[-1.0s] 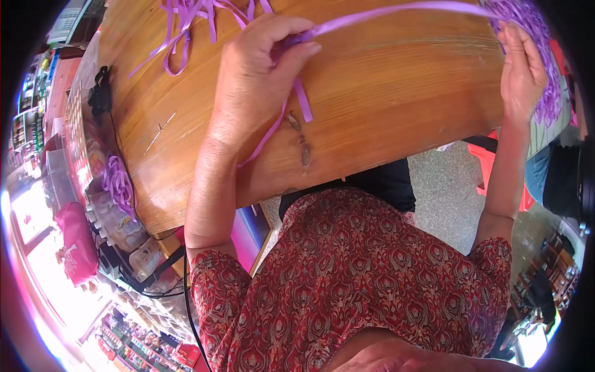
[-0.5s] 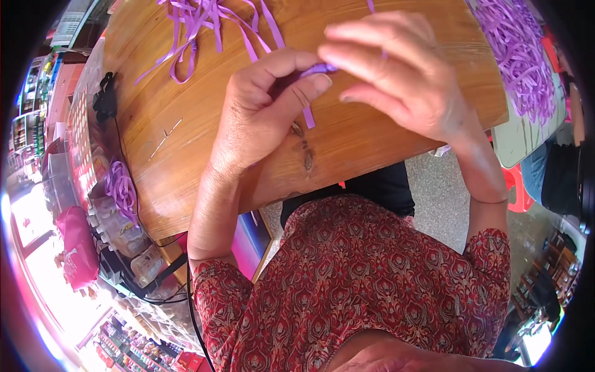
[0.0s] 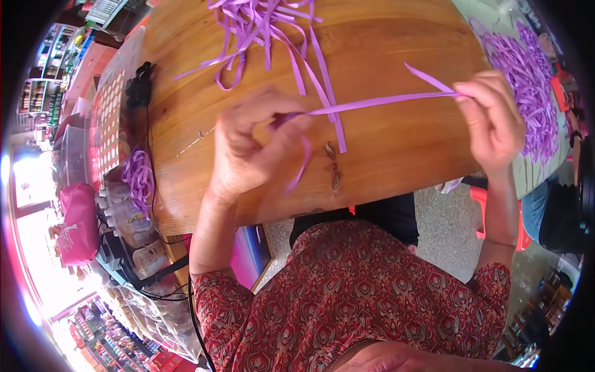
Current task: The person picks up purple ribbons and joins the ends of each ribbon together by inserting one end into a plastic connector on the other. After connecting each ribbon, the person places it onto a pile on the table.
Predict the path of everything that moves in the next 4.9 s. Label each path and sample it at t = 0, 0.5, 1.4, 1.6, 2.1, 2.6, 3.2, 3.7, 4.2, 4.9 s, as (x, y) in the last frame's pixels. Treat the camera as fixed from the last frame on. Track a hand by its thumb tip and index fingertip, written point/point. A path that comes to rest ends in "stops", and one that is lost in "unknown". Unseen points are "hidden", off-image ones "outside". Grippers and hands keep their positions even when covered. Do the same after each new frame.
purple ribbon with plastic end connectors: (363, 103) (367, 79) (354, 94) (365, 121) (357, 118) (345, 114) stops
left hand: (303, 122)/(306, 116) (189, 133)/(189, 132) (168, 106)/(166, 85) (257, 89)/(252, 67) (314, 92)/(312, 74) (326, 94)/(322, 77) (335, 104)/(333, 87) (333, 98)/(330, 88) (333, 103)/(333, 95) (336, 114)/(338, 100)
right hand: (467, 96)/(466, 85) (534, 96)/(533, 86) (539, 81)/(532, 55) (491, 61)/(490, 31) (357, 85)/(343, 64) (356, 88)/(345, 65) (368, 77)/(356, 61) (360, 92)/(351, 73) (358, 96)/(349, 84) (359, 100)/(350, 90)

